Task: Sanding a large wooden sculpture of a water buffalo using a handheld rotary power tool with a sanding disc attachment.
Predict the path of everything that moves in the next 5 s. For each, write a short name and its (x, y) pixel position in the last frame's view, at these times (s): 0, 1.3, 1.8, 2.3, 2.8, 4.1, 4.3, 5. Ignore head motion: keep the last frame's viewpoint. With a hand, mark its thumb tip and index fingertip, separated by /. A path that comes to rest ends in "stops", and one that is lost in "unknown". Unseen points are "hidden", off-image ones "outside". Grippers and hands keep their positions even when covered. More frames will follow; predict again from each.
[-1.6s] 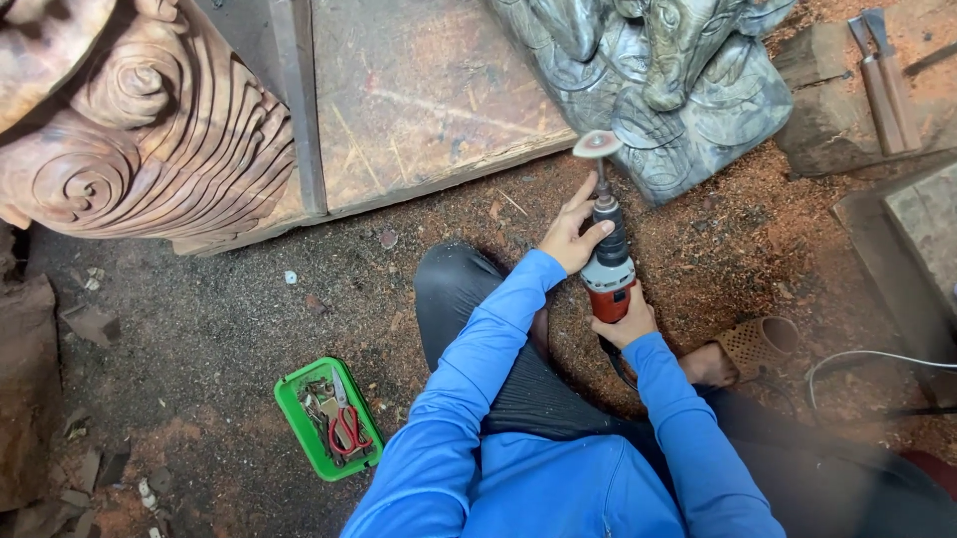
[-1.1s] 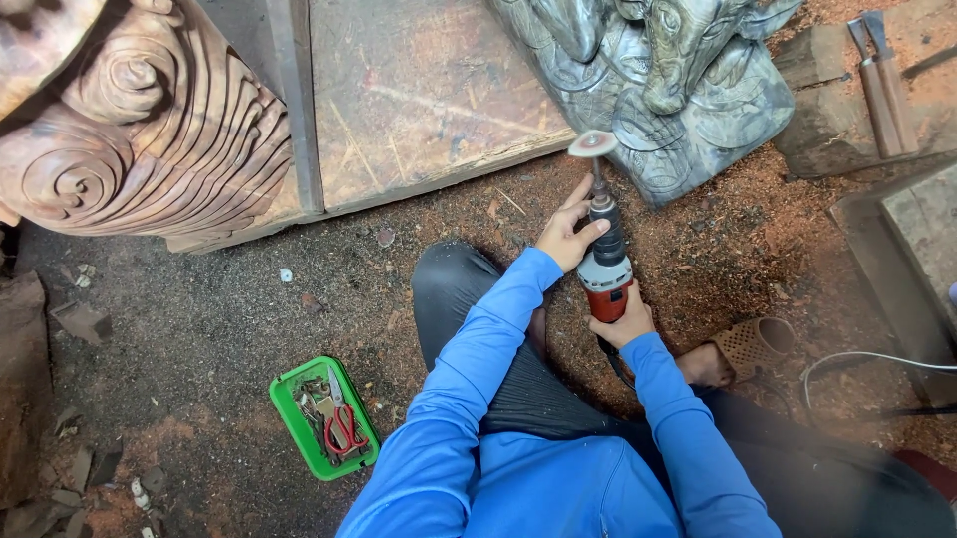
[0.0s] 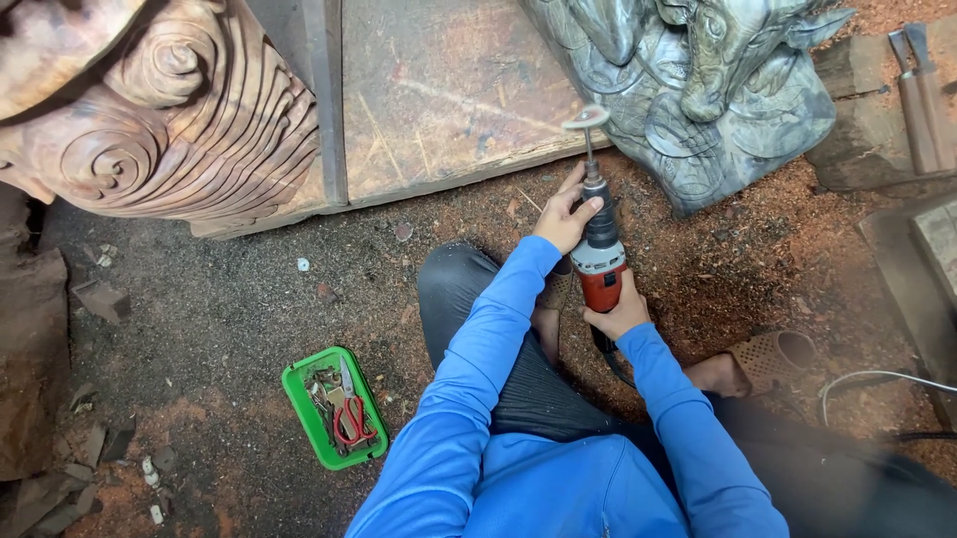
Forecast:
red and black rotary sander: (600, 266) (604, 263) (602, 267) (626, 285) (629, 309) (722, 308) (732, 293) (714, 309)
left hand: (599, 198)/(602, 184) (612, 189)/(614, 177) (613, 190)/(614, 179) (646, 173)/(644, 186) (643, 195)/(638, 217) (641, 165)/(685, 179) (645, 164)/(691, 174) (637, 175)/(684, 183)
right hand: (583, 308)/(605, 277) (575, 305)/(604, 270) (574, 313)/(603, 283) (607, 351)/(652, 268) (610, 376)/(686, 285) (852, 406)/(786, 344) (706, 435)/(821, 379) (751, 439)/(876, 382)

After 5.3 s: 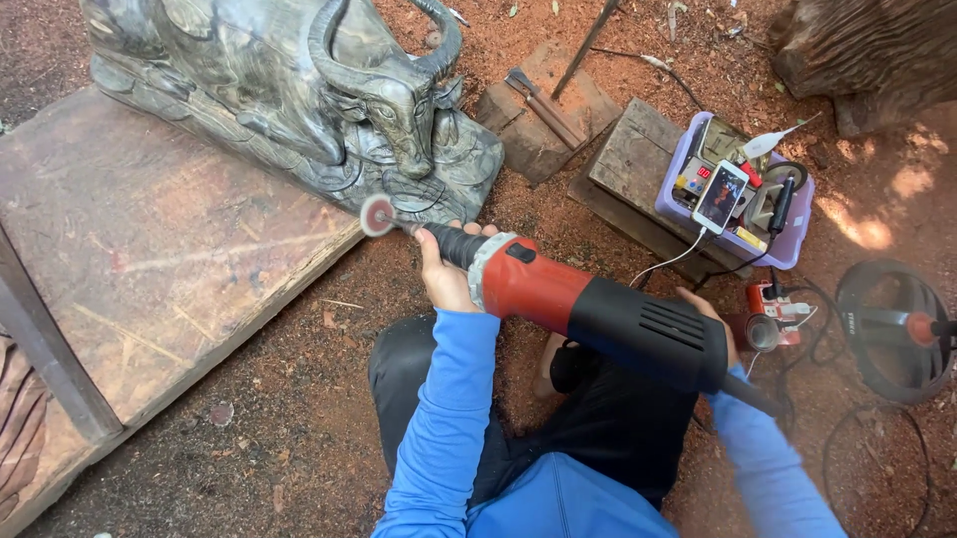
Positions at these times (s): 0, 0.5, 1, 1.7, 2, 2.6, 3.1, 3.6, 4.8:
red and black rotary sander: (531, 284) (537, 289) (541, 281) (546, 288) (560, 293) (579, 288) (588, 283) (599, 277) (563, 322)
left hand: (418, 229)/(455, 218) (424, 235)/(458, 226) (422, 242)/(455, 232) (447, 251)/(482, 245) (449, 251)/(484, 246) (463, 251)/(497, 246) (466, 241)/(500, 233) (469, 233)/(496, 228) (462, 273)/(505, 262)
right hand: (651, 296)/(673, 250) (695, 359)/(699, 354) (622, 407)/(630, 386) (594, 359)/(643, 270) (611, 362)/(668, 279) (673, 347)/(701, 276) (684, 345)/(701, 266) (680, 330)/(682, 255) (627, 397)/(675, 315)

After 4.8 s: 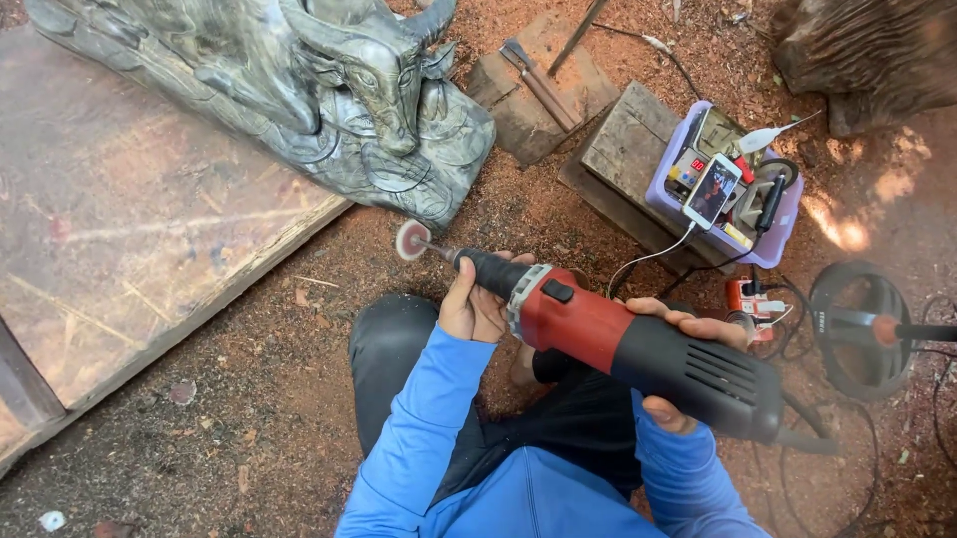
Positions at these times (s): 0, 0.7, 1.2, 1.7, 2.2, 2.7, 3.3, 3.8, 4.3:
red and black rotary sander: (568, 318) (591, 331) (588, 253) (563, 232) (587, 204) (558, 192) (578, 195) (583, 194) (585, 205)
left hand: (462, 257)/(508, 249) (476, 272)/(515, 269) (457, 223)/(500, 207) (449, 205)/(483, 194) (474, 224)/(509, 201) (457, 220)/(486, 194) (475, 226)/(500, 202) (482, 227)/(514, 209) (484, 230)/(507, 211)
right hand: (631, 402)/(691, 323) (548, 371)/(549, 264) (541, 315)/(549, 206) (550, 299)/(527, 180) (566, 250)/(561, 152) (585, 239)/(564, 138) (598, 243)/(562, 139) (586, 235)/(557, 139) (569, 253)/(551, 157)

